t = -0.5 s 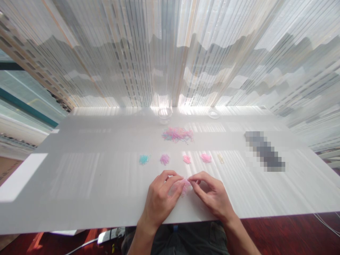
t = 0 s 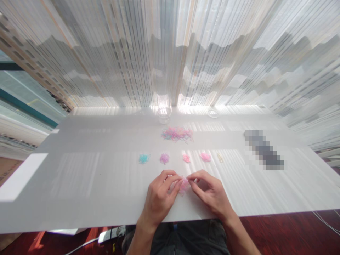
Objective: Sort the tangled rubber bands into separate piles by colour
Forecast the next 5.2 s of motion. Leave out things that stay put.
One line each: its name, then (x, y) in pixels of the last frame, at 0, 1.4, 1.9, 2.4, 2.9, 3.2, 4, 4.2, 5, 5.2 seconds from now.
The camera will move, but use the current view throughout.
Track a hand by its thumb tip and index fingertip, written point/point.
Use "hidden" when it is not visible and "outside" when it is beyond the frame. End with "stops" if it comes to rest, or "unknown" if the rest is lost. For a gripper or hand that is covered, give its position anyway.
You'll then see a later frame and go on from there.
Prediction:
left hand: (179, 182)/(182, 179) (178, 181)/(180, 179) (178, 182)/(180, 179) (177, 180)/(178, 176) (178, 181)/(179, 176) (175, 180)/(179, 176) (179, 183)/(182, 178) (181, 184)/(183, 179) (182, 187)/(184, 186) (182, 186)/(183, 186)
right hand: (191, 181)/(188, 181) (189, 182)/(187, 181) (189, 181)/(188, 182) (194, 163)/(193, 165) (190, 160)/(190, 162) (194, 164)/(191, 163) (192, 181)/(188, 181) (193, 181)/(191, 182) (188, 185)/(186, 187) (189, 185)/(188, 187)

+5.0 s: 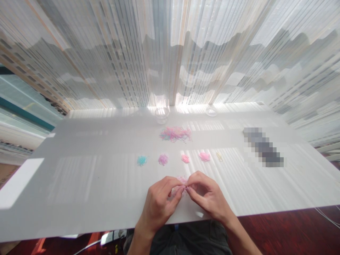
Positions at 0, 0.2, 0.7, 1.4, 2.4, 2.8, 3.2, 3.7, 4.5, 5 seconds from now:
left hand: (181, 188)/(183, 187) (181, 188)/(182, 187) (180, 187)/(182, 187) (181, 187)/(182, 187) (158, 164)/(159, 163) (166, 173)/(168, 170) (172, 185)/(178, 183) (173, 195)/(182, 181) (177, 188)/(182, 183) (176, 186)/(181, 183)
right hand: (187, 187)/(185, 189) (188, 186)/(188, 188) (186, 187)/(185, 184) (188, 184)/(186, 185) (189, 181)/(185, 182) (194, 178)/(189, 178) (188, 186)/(182, 184) (193, 191)/(186, 182) (191, 189)/(187, 180) (193, 185)/(188, 185)

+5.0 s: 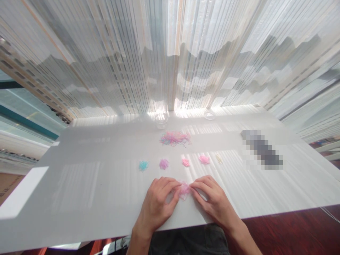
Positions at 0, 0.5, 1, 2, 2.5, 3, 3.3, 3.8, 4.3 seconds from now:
left hand: (178, 190)/(182, 188) (175, 189)/(180, 186) (172, 187)/(178, 185) (171, 187)/(176, 184) (170, 190)/(174, 186) (174, 186)/(177, 186) stops
right hand: (194, 189)/(189, 189) (195, 188)/(190, 187) (194, 188)/(189, 187) (186, 186)/(185, 186) (190, 187)/(185, 184) (192, 185)/(191, 186) (189, 189)/(188, 185) (183, 188)/(183, 188) (183, 188)/(181, 186)

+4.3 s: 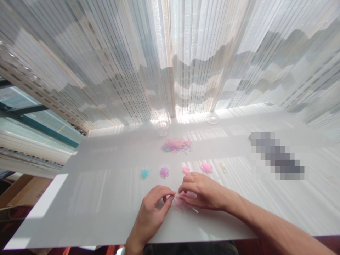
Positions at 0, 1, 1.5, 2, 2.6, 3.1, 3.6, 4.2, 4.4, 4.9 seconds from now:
yellow rubber band: hidden hidden hidden hidden (179, 192) (184, 189) (227, 167) (222, 167) hidden hidden
left hand: (171, 197)/(174, 197) (174, 194)/(176, 190) (176, 194)/(178, 194) (174, 194)/(177, 194) (174, 195)/(176, 195) (172, 194)/(173, 195) (171, 194)/(173, 193) (167, 192)/(169, 190) (162, 194)/(166, 190) (171, 197)/(171, 199)
right hand: (181, 198)/(180, 195) (183, 190)/(183, 192) (182, 190)/(184, 192) (183, 191)/(183, 194) (183, 192)/(183, 194) (190, 186)/(190, 191) (229, 167)/(231, 170) (226, 173)/(224, 166) (228, 173)/(224, 168) (186, 201)/(180, 198)

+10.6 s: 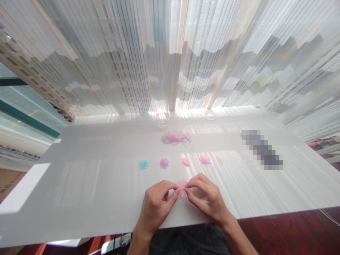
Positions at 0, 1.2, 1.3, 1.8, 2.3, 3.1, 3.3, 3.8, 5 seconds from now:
yellow rubber band: (183, 187) (223, 161) (223, 161) (223, 160) hidden hidden hidden hidden hidden
left hand: (178, 191)/(179, 191) (176, 189)/(179, 188) (176, 189)/(179, 188) (173, 186)/(176, 184) (178, 190)/(180, 185) (178, 188)/(180, 186) (179, 190)/(181, 185) (179, 189)/(182, 187) (178, 190)/(180, 190)
right hand: (187, 189)/(186, 189) (227, 161)/(226, 162) (226, 162)/(225, 162) (229, 161)/(226, 162) (194, 185)/(189, 184) (191, 191)/(191, 194) (192, 189)/(190, 191) (192, 189)/(187, 191) (191, 189)/(187, 188)

